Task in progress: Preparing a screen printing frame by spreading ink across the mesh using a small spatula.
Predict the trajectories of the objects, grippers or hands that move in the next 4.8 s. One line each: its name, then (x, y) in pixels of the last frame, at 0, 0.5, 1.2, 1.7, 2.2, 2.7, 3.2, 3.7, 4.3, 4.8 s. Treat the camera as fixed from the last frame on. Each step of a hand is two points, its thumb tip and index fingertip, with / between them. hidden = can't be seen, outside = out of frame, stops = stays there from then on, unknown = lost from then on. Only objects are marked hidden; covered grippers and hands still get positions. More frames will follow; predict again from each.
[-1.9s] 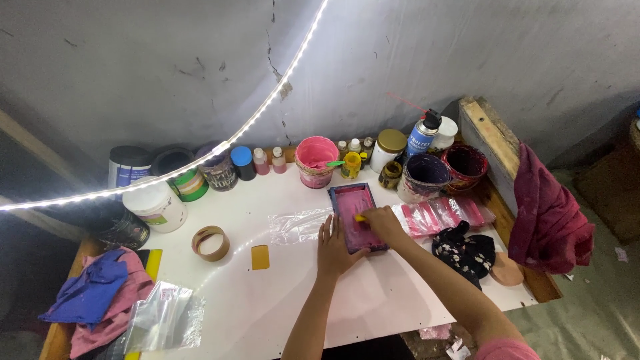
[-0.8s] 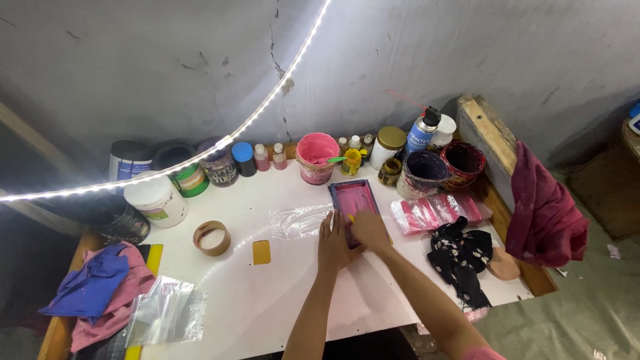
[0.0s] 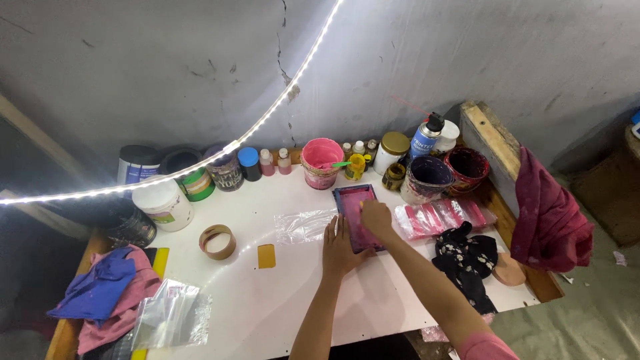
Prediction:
small yellow spatula: (362, 205) (356, 203) (351, 191) (354, 208) (360, 219) (355, 209) (363, 232) (366, 220) (369, 225) (377, 246)
right hand: (362, 208)/(368, 212) (355, 206)/(362, 210) (351, 193)/(356, 193) (357, 209)/(354, 208) (362, 217)/(360, 219) (357, 208)/(355, 210) (365, 236)/(360, 236) (374, 221)/(365, 221) (372, 226)/(366, 226) (379, 246)/(376, 245)

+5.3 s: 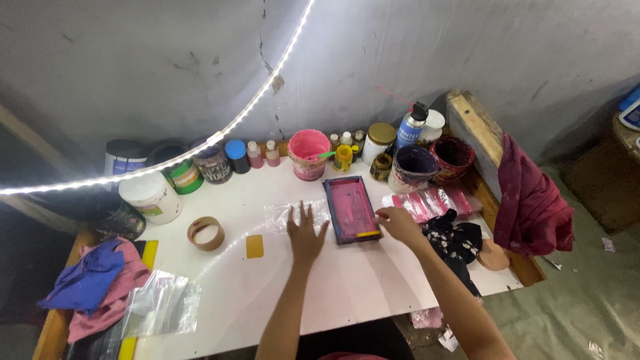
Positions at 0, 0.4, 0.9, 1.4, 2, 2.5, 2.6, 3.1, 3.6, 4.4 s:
small screen printing frame with pink ink: (352, 210) (352, 210) (352, 210) (353, 208) (353, 208) (354, 206) (355, 206) (342, 208) (320, 217) (326, 212)
left hand: (329, 222)/(309, 205) (312, 228)/(300, 215) (310, 227)/(300, 216) (309, 228)/(299, 217) (309, 228)/(299, 217) (309, 228)/(299, 217) (309, 228)/(299, 217) (307, 229)/(303, 215) (310, 239)/(301, 226) (313, 232)/(307, 220)
right hand: (377, 220)/(376, 214) (372, 221)/(377, 218) (371, 218)/(375, 216) (372, 218)/(375, 215) (373, 218)/(376, 215) (374, 216)/(377, 213) (374, 215)/(378, 213) (362, 219)/(366, 216) (339, 231)/(344, 229) (344, 225)/(348, 224)

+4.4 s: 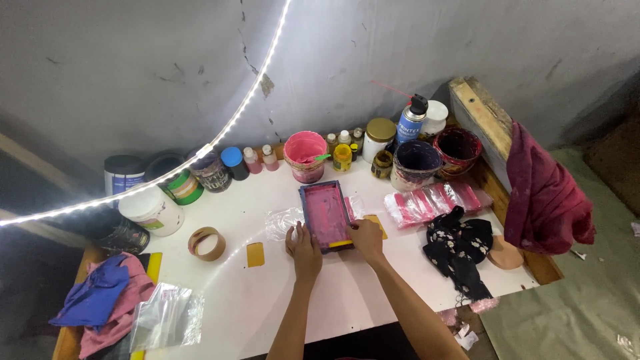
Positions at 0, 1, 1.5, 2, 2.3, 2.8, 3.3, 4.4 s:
small yellow spatula: (340, 243) (340, 243) (340, 243) (340, 243) (340, 243) (340, 243) (340, 243) (294, 205)
left hand: (314, 236)/(307, 223) (314, 234)/(306, 222) (327, 252)/(307, 228) (328, 247)/(311, 227) (329, 246)/(311, 228) (295, 243)/(281, 236) (320, 258)/(297, 225) (342, 248)/(308, 220)
right hand: (345, 228)/(349, 226) (349, 227)/(352, 223) (369, 226)/(365, 212) (367, 231)/(363, 214) (367, 231)/(362, 215) (365, 231)/(361, 215) (361, 227)/(360, 213) (330, 195)/(326, 194)

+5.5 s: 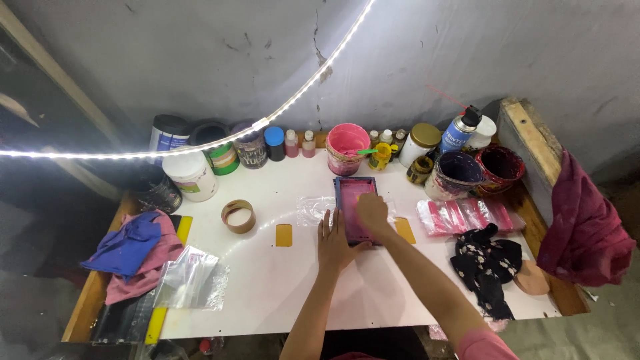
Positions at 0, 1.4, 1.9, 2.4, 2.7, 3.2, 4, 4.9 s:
small yellow spatula: (358, 199) (358, 189) (353, 190) (355, 200) (354, 219) (361, 195) (362, 220) (362, 199)
right hand: (362, 200)/(364, 204) (358, 188)/(364, 193) (352, 190)/(357, 194) (358, 203)/(355, 201) (360, 224)/(356, 222) (367, 198)/(362, 197) (371, 227)/(367, 225) (359, 198)/(369, 202)

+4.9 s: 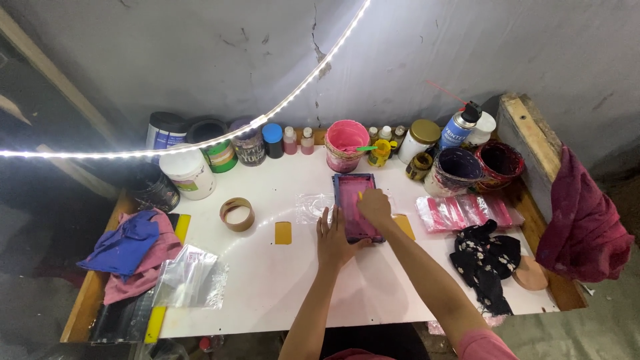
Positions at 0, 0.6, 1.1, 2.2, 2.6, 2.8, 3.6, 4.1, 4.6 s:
small yellow spatula: (360, 196) (357, 198) (353, 192) (352, 210) (356, 225) (359, 206) (350, 214) (358, 182) (361, 215)
right hand: (357, 195)/(367, 199) (353, 198)/(362, 201) (349, 191)/(358, 193) (355, 214)/(357, 216) (361, 229)/(359, 226) (363, 208)/(363, 208) (356, 217)/(352, 216) (361, 184)/(358, 184) (365, 217)/(361, 215)

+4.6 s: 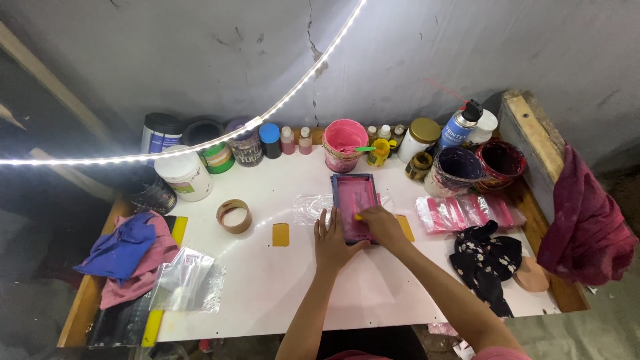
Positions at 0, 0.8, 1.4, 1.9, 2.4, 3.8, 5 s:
small yellow spatula: (359, 217) (352, 203) (349, 199) (353, 188) (350, 189) (355, 192) hidden
right hand: (364, 219)/(359, 217) (352, 204)/(357, 207) (344, 199)/(355, 202) (351, 189)/(357, 192) (352, 191)/(352, 190) (363, 191)/(357, 191) (355, 202)/(355, 198)

